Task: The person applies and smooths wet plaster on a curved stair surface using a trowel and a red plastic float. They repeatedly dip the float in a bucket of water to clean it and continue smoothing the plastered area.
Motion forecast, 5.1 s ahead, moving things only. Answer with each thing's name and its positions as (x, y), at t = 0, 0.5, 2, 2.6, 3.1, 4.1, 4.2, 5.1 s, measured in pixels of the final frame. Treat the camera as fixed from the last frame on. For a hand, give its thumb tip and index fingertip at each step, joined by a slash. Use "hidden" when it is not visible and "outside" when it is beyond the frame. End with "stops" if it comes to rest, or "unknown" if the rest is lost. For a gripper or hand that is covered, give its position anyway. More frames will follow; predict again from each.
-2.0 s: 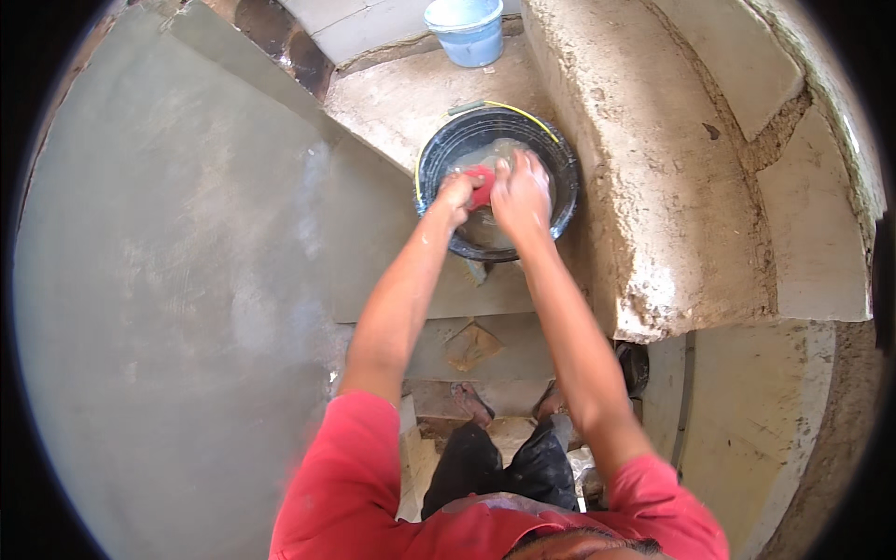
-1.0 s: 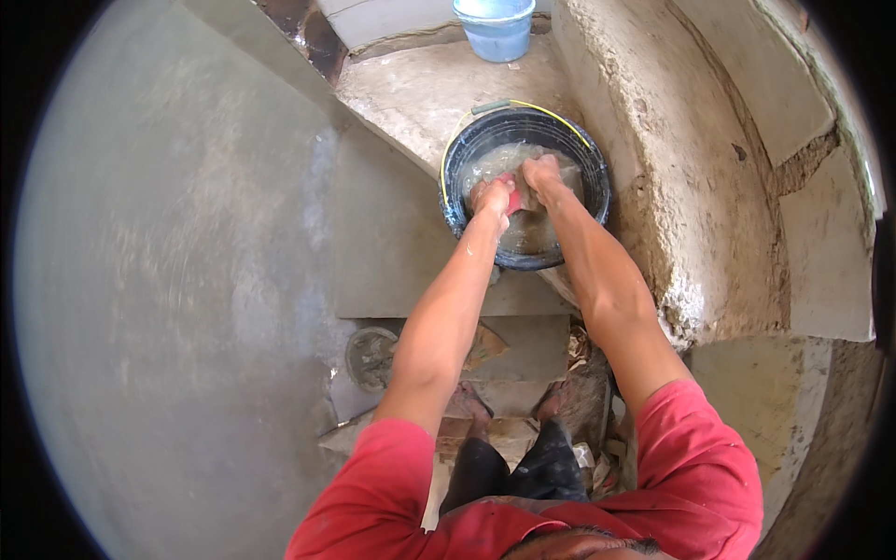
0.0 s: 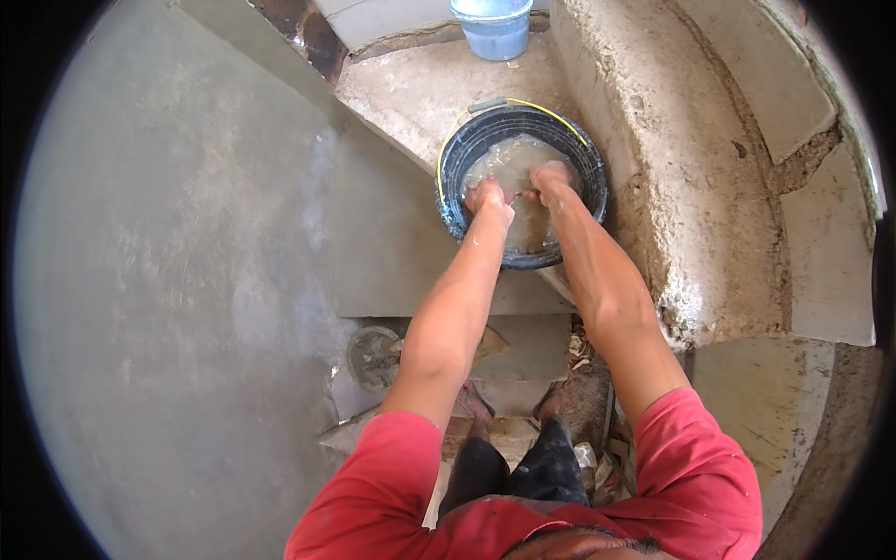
red plastic float: (512, 192) (524, 191) hidden hidden hidden (485, 139) (472, 141) (463, 218)
left hand: (490, 176)/(484, 174) (497, 179)/(495, 178) (543, 151)/(539, 156) (523, 153)/(519, 157) (502, 170)/(499, 172) (475, 148)/(471, 138) (460, 154)/(459, 145) (472, 220)/(455, 208)
right hand: (530, 171)/(532, 170) (543, 170)/(547, 170) (562, 137)/(559, 150) (558, 148)/(560, 154) (546, 165)/(551, 171) (556, 157)/(555, 129) (564, 157)/(561, 128) (574, 117)/(560, 98)

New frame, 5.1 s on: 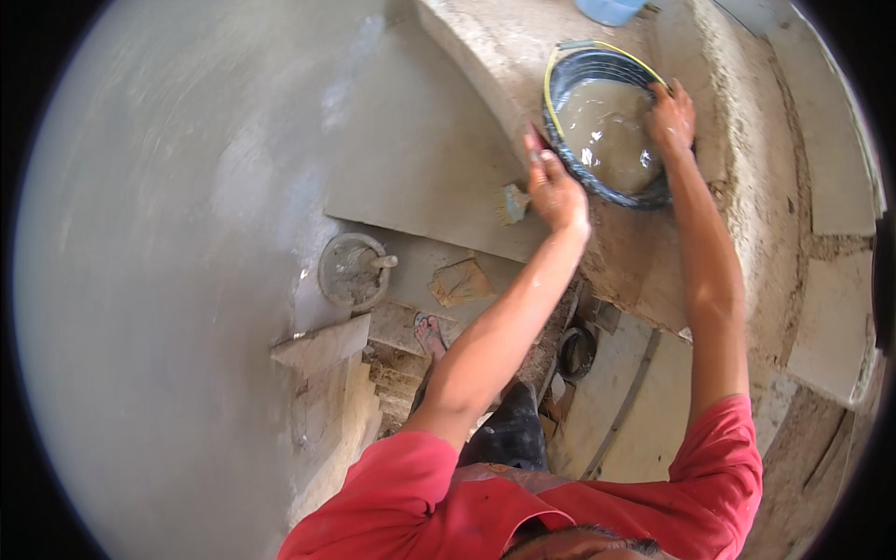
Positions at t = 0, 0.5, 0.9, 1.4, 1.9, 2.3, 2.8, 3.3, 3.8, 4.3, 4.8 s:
red plastic float: (535, 144) (498, 238) (410, 257) (404, 222) (394, 223) (412, 236) (458, 274) (440, 246) (374, 225) (383, 217) (434, 200)
left hand: (547, 150)/(527, 131) (496, 250)/(492, 233) (422, 265)/(407, 259) (427, 230)/(407, 225) (419, 226)/(397, 225) (432, 245)/(414, 239) (450, 281)/(450, 263) (398, 273)/(401, 250) (432, 234)/(414, 225) (430, 226)/(411, 217) (425, 232)/(408, 220)
right hand: (659, 104)/(653, 82) (682, 223)/(670, 200) (545, 309)/(547, 296) (530, 311)/(532, 302) (532, 313)/(536, 303) (531, 312)/(533, 302) (506, 298)/(503, 291) (448, 255)/(442, 247) (378, 228)/(378, 218) (381, 219)/(373, 210) (435, 209)/(439, 195)

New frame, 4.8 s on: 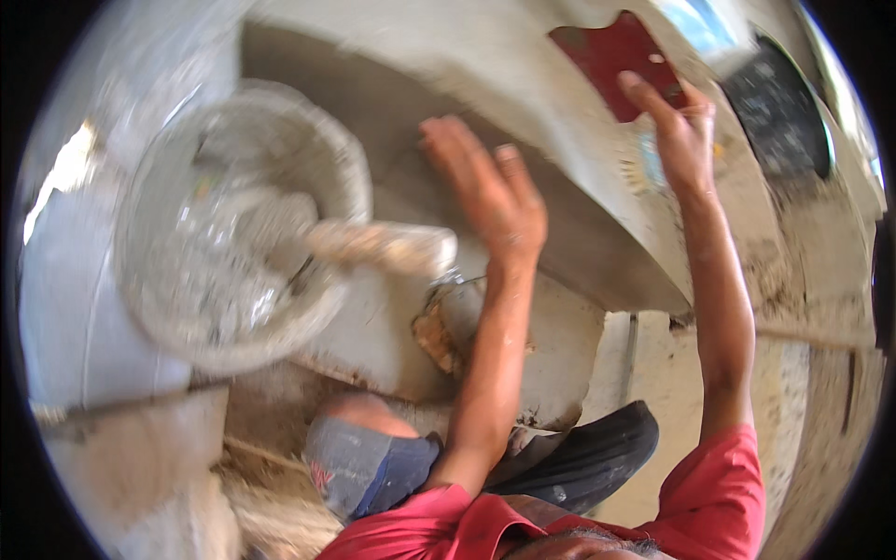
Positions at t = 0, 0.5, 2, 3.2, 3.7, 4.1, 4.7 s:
red plastic float: (616, 63) (540, 183) (432, 191) (489, 182) (534, 52) (479, 78) (485, 75)
blue paintbrush with yellow-tipped handle: (650, 162) (651, 159) (680, 2) hidden hidden hidden hidden
left hand: (508, 148)/(447, 120) (518, 201)/(505, 188) (410, 224)/(400, 215) (458, 207)/(445, 199) (479, 157)/(416, 133) unknown
right hand: (623, 77)/(624, 62) (678, 151)/(673, 166) outside unknown

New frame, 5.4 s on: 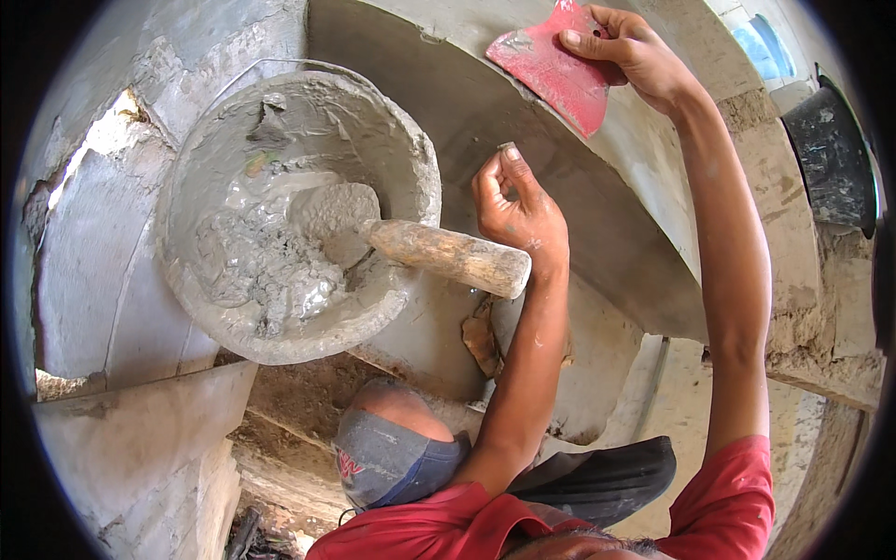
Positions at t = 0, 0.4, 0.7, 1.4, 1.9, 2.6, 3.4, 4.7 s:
red plastic float: (556, 67) (576, 68) (598, 10) (296, 235) (411, 141) (566, 91) (643, 90) (451, 89)
left hand: (511, 149)/(507, 152) (516, 162)/(488, 141) (544, 169)/(522, 152) (566, 205)/(538, 197) (539, 201)/(516, 185) (549, 182)/(497, 146) (554, 168)/(501, 129) (557, 207)/(523, 185)
right hand: (577, 35)/(576, 39) (601, 45)/(595, 49) outside/(607, 3) (274, 214)/(292, 202) (420, 83)/(417, 78) (621, 133)/(581, 99) (681, 84)/(658, 69) (465, 27)/outside

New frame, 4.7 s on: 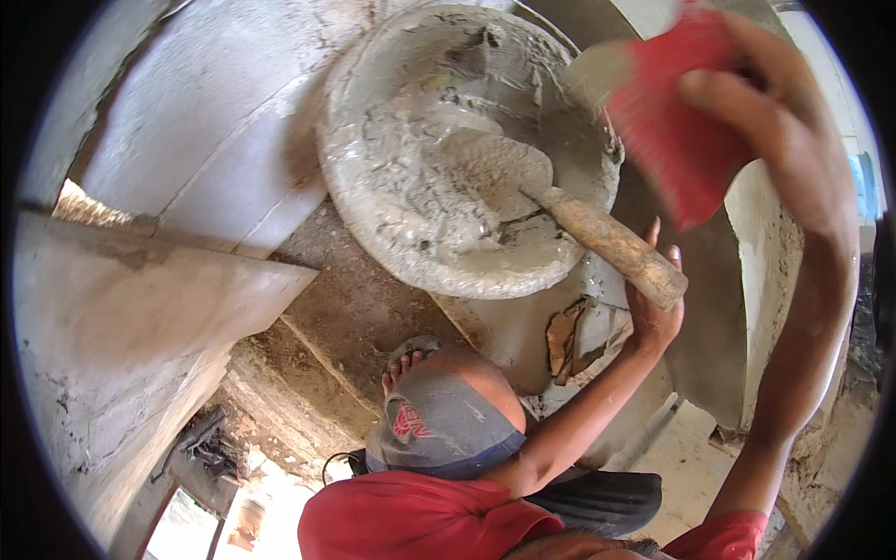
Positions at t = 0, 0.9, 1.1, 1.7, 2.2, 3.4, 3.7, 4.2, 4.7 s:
red plastic float: (669, 119) (687, 164) (775, 174) (734, 187) (724, 158) (747, 255) (746, 327) (749, 129) (758, 336)
left hand: (671, 249)/(648, 217) (658, 253)/(643, 230) (649, 243)/(627, 212) (646, 229)/(623, 199) (665, 235)/(638, 194) (671, 250)/(660, 197) (666, 257)/(658, 206) (664, 250)/(658, 202) (662, 257)/(655, 211)
right hand: (713, 86)/(700, 48) (723, 139)/(685, 104) (788, 182)/(785, 157) (757, 235)/(746, 195) (751, 193)/(735, 162) (764, 289)/(755, 259) (751, 364)/(752, 343) (785, 190)/(769, 155) (776, 360)/(773, 333)

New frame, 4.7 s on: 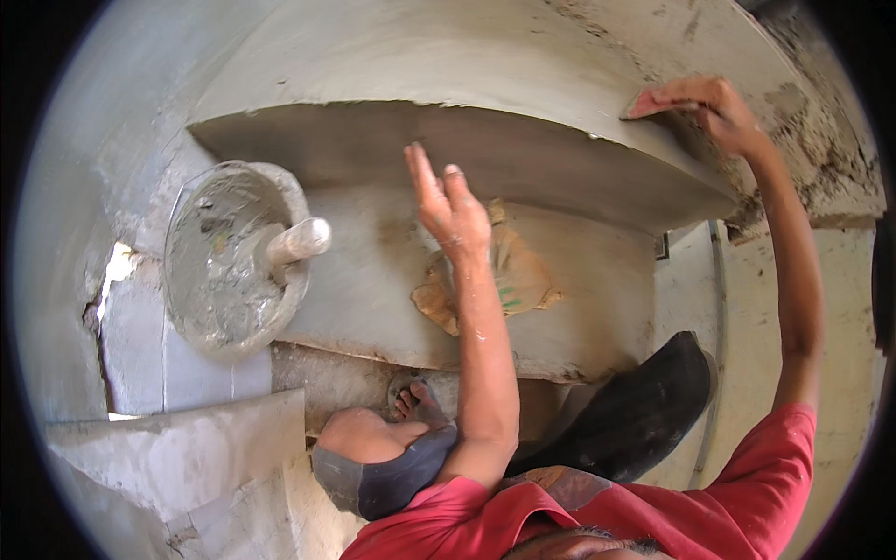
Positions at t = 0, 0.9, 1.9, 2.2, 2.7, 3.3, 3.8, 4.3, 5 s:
red plastic float: (641, 108) (555, 77) (553, 92) (677, 134) (430, 114) (531, 152) (549, 188) (473, 188) (488, 167)
left hand: (449, 168)/(414, 146) (473, 175)/(433, 149) (476, 177)/(439, 155) (469, 183)/(432, 161) (397, 197)/(364, 181) (394, 102)/(376, 69) (460, 217)/(452, 191) (462, 215)/(455, 239) (471, 156)/(461, 170)
right hand: (688, 104)/(650, 86) (623, 77)/(572, 70) (626, 105)/(573, 85) (723, 150)/(691, 126) (454, 129)/(468, 126) (557, 175)/(556, 166) (581, 208)/(572, 195) (525, 245)/(537, 210) (504, 178)/(509, 184)

